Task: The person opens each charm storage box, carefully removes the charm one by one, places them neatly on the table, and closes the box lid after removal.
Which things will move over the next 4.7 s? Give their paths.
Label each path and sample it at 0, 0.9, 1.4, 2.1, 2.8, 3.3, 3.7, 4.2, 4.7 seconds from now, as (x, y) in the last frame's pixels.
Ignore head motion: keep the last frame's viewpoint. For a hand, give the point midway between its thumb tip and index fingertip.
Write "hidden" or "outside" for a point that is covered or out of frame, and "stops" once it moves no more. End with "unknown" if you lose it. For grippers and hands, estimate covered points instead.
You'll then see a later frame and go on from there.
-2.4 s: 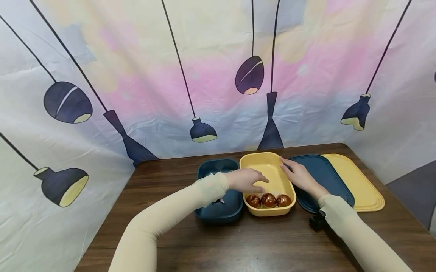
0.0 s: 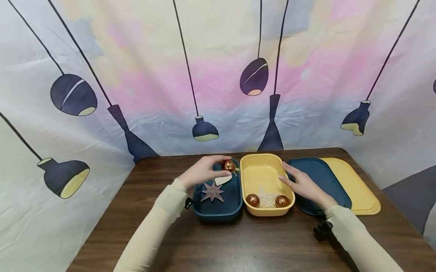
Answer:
shiny copper ball ornament: (230, 166) (177, 161) (177, 164) (181, 173) (182, 175) (184, 176) stops
left hand: (227, 166) (171, 159) (172, 163) (176, 171) (176, 174) (177, 175) (178, 175) (179, 171) (192, 158)

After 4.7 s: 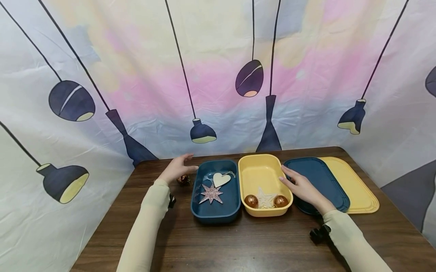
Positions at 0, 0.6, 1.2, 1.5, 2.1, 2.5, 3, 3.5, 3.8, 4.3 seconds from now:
shiny copper ball ornament: (251, 201) (251, 201) (251, 201) (251, 201) (252, 200) (253, 199) (254, 199) (249, 183) (238, 175) (211, 164)
left hand: (190, 160) (225, 159) (249, 178) (253, 187) (254, 203) (253, 205) (254, 203) (250, 185) (239, 176) (210, 163)

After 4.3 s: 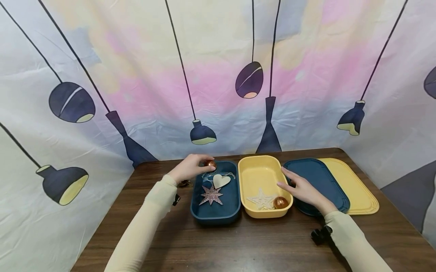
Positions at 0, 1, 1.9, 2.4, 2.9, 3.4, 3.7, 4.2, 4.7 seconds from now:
shiny copper ball ornament: (211, 165) (167, 166) (168, 177) (170, 180) (171, 180) (173, 180) stops
left hand: (210, 165) (164, 162) (164, 175) (166, 177) (167, 176) (168, 176) (167, 174) stops

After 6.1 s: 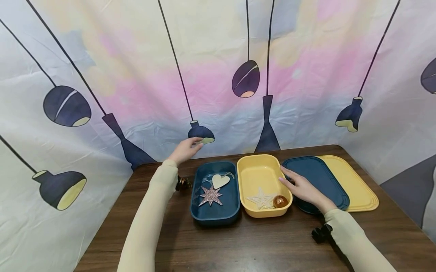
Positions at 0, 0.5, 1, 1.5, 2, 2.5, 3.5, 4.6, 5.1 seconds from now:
shiny copper ball ornament: (280, 202) (280, 202) (280, 202) (280, 202) (280, 202) (279, 200) (271, 190) (214, 168) (177, 166)
left hand: (198, 143) (237, 150) (262, 163) (274, 182) (279, 200) (278, 204) (268, 192) (210, 168) (173, 166)

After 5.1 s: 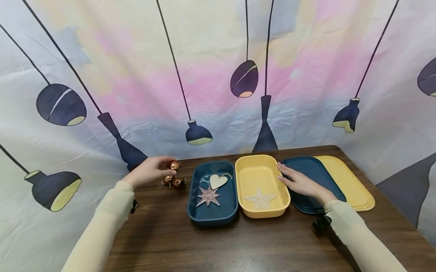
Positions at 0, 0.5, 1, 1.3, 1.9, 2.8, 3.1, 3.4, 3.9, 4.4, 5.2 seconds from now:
shiny copper ball ornament: (174, 166) (146, 171) (143, 181) (145, 185) (153, 189) (158, 192) stops
left hand: (171, 166) (141, 171) (137, 181) (139, 185) (146, 189) (151, 190) (152, 190) stops

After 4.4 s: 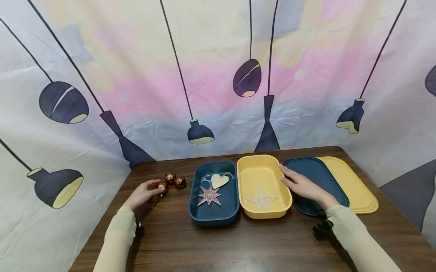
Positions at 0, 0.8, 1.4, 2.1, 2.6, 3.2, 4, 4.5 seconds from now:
left hand: (156, 185) (156, 187) (152, 180) (162, 155) (179, 144) (209, 146) (224, 162) (224, 170)

